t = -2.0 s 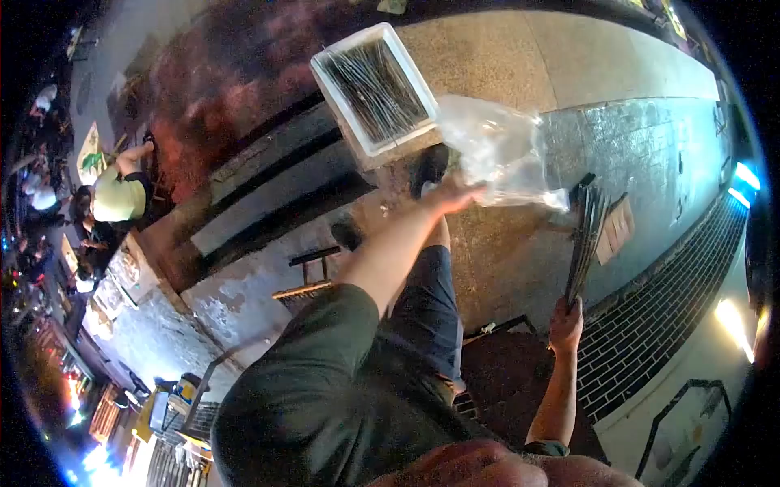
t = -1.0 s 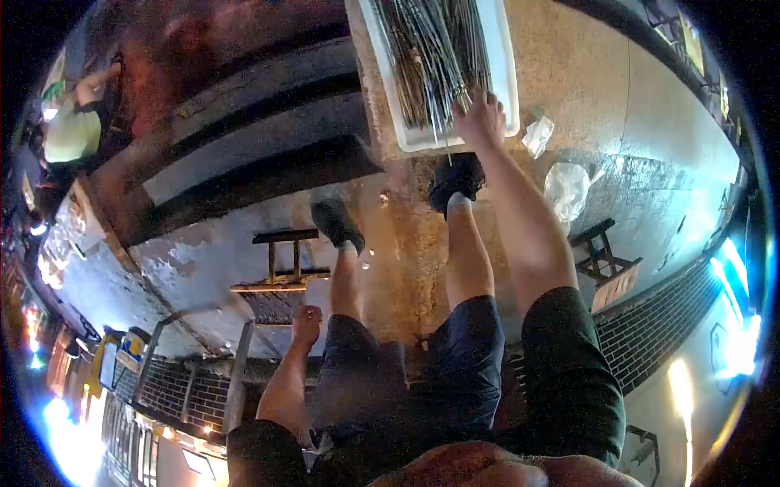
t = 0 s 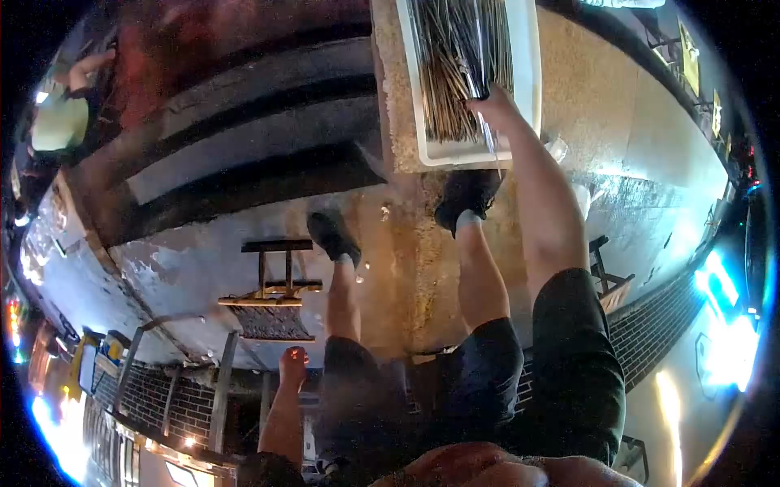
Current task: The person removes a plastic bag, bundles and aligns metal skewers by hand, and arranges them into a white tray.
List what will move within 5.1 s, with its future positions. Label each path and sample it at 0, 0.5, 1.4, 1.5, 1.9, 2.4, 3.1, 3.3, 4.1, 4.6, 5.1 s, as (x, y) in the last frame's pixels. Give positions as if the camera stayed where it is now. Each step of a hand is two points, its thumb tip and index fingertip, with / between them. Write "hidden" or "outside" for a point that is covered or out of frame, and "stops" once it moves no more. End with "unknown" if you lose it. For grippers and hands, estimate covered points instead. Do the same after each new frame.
bundle of metal skewers: (475, 67) (468, 70) (473, 77) (479, 77) (489, 81) (481, 91) (489, 94) (498, 99) (548, 143) (533, 287) (524, 250)
left hand: (299, 349)/(302, 351) (300, 346)/(302, 347) (301, 343)/(303, 343) (301, 342)/(304, 343) (300, 333)/(305, 335) (449, 149)/(442, 131) (495, 109)/(479, 111) (516, 115)/(494, 120) (506, 122)/(501, 126) (541, 274)/(538, 284) (523, 239)/(522, 249)
right hand: (466, 105)/(486, 88) (466, 91)/(478, 95) (466, 96)/(480, 97) (471, 96)/(486, 98) (482, 101)/(489, 100) (483, 112)/(478, 109) (484, 122)/(479, 111) (494, 118)/(488, 116) (547, 187)/(548, 188) (530, 304)/(528, 304) (525, 268)/(522, 261)

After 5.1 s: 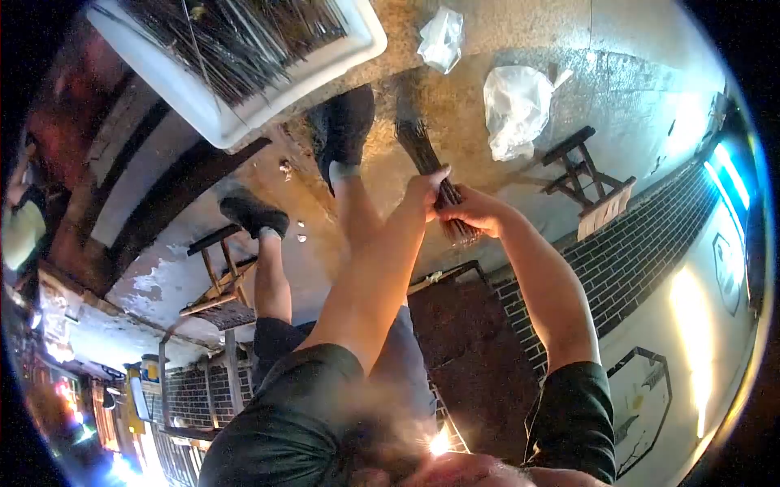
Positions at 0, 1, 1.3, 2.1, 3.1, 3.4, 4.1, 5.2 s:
bundle of metal skewers: (439, 183) (426, 87) outside outside hidden hidden hidden hidden
bundle of metal skewers: hidden hidden hidden (202, 27) (230, 16) (212, 29) (219, 20) (180, 34)
left hand: (443, 164)/(445, 177) (387, 183)/(384, 171) (265, 227)/(271, 226) (264, 247)/(271, 253) (268, 251)/(276, 255) (250, 261)/(261, 266) (252, 266)/(262, 264) (210, 72)/(203, 39)
right hand: (437, 214)/(436, 201) (434, 202)/(454, 183) (293, 15)/outside (213, 74)/(233, 34) (226, 56)/(249, 31) (207, 64)/(229, 42) (215, 53)/(246, 30) (173, 55)/(192, 60)

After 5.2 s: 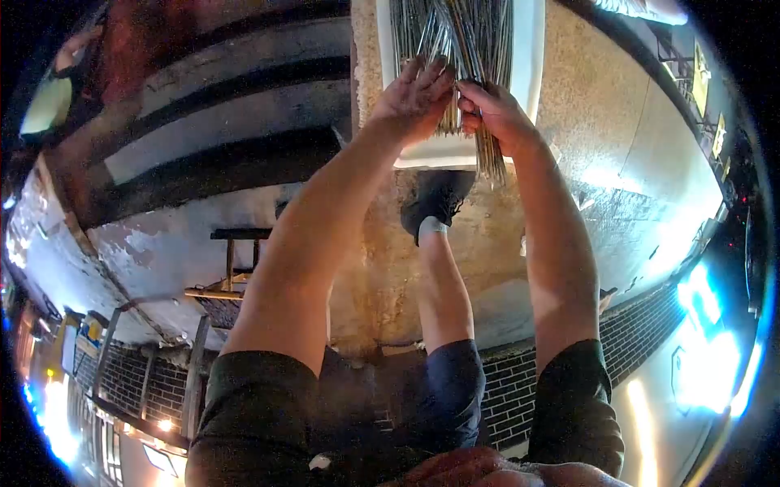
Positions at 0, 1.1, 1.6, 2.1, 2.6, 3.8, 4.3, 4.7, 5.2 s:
bundle of metal skewers: (475, 75) (506, 158) (511, 194) (520, 256) (490, 288) (489, 263) stops
left hand: (438, 106)/(447, 78) (421, 38)/(427, 36) (480, 29)/(450, 20) (528, 161)/(511, 174) (493, 274)/(486, 283) (487, 263)/(489, 272) (485, 265)/(489, 273) (478, 263)/(478, 273) (477, 262)/(472, 271)
right hand: (460, 83)/(465, 98) (499, 214)/(500, 208) (506, 238)/(506, 234) (510, 291)/(511, 290) (489, 300)/(488, 308) (498, 278)/(490, 285) (489, 277)/(481, 285) stops

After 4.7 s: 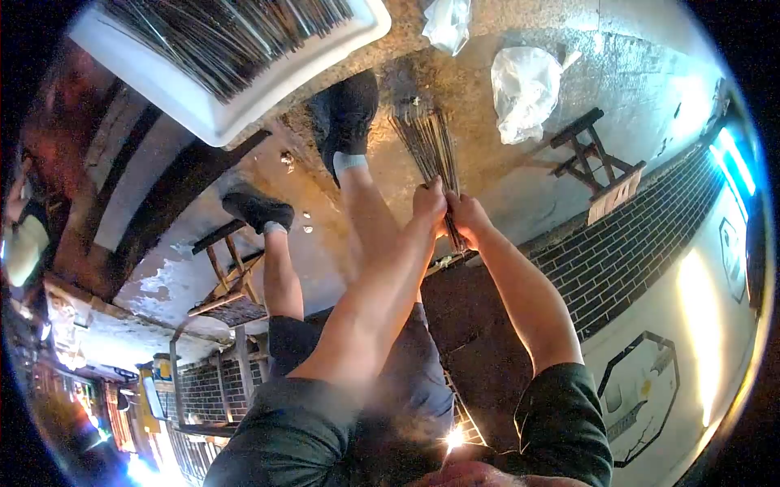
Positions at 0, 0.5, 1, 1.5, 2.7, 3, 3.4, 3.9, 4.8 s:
bundle of metal skewers: (439, 174) (438, 174) (441, 173) (462, 198) (497, 215) (531, 222) (515, 135) outside outside
single wooden skewer: hidden hidden hidden hidden (438, 188) (452, 218) (408, 115) stops
left hand: (435, 176)/(442, 188) (431, 178)/(434, 188) (441, 180)/(437, 188) (429, 156)/(435, 159) (431, 142)/(423, 148) (436, 125)/(427, 127) (382, 157)/(374, 149) (246, 240)/(246, 237) (259, 252)/(265, 253)
right hand: (445, 196)/(442, 203) (442, 196)/(437, 204) (442, 207)/(444, 215) (456, 257)/(455, 253) (467, 254)/(464, 257) (494, 256)/(493, 258) (493, 210)/(496, 203) outside (125, 9)/(135, 15)

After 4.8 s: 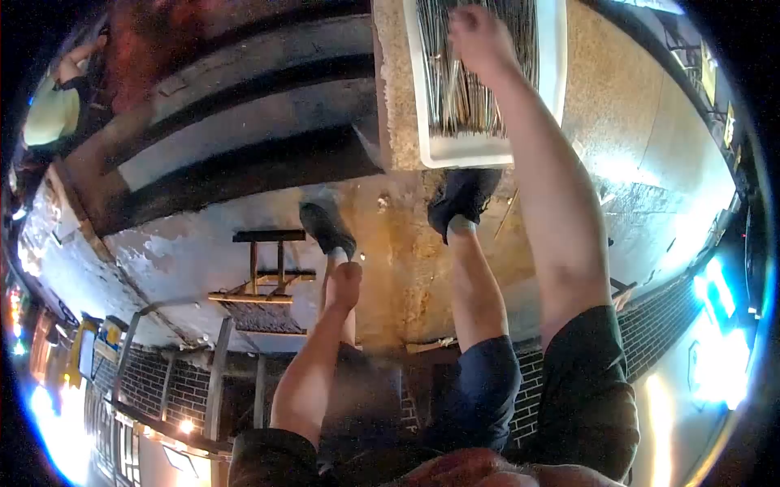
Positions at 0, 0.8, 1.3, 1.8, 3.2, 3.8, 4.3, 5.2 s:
left hand: (357, 267)/(354, 271) (386, 233)/(385, 231) (427, 147)/(422, 133) (423, 147)/(422, 130) stops
right hand: (463, 13)/(458, 23) (441, 92)/(461, 86) (431, 86)/(440, 93) (449, 90)/(471, 82) (476, 62)/(530, 50) (496, 57)/(538, 47) (497, 67)/(494, 55) (432, 66)/(488, 57)

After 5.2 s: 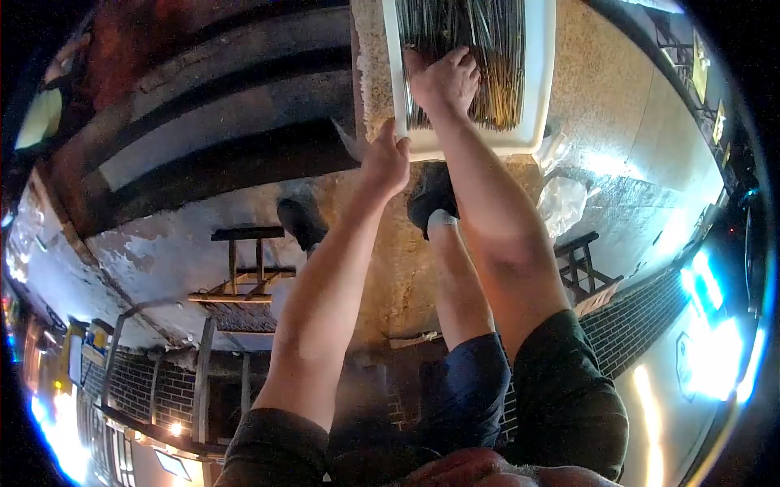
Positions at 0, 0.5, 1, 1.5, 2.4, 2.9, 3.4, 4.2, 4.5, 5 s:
bundle of metal skewers: (424, 55) (425, 50) (423, 56) (420, 57) (417, 53) (415, 60) (420, 67) (423, 72) (424, 76) (430, 64)
left hand: (404, 139)/(393, 121) (405, 138)/(392, 121) (404, 138)/(394, 119) (402, 140)/(393, 124) (404, 140)/(397, 122) (403, 140)/(393, 124) (407, 144)/(397, 126) (403, 147)/(403, 129) (398, 126)/(388, 103) (465, 131)/(457, 107)
right hand: (410, 55)/(471, 45) (412, 66)/(464, 48) (406, 61)/(441, 58) (411, 63)/(441, 47) (403, 63)/(441, 49) (406, 55)/(412, 55) (411, 55)/(410, 62) (409, 66)/(406, 57) (411, 70)/(411, 67) (414, 70)/(413, 72)

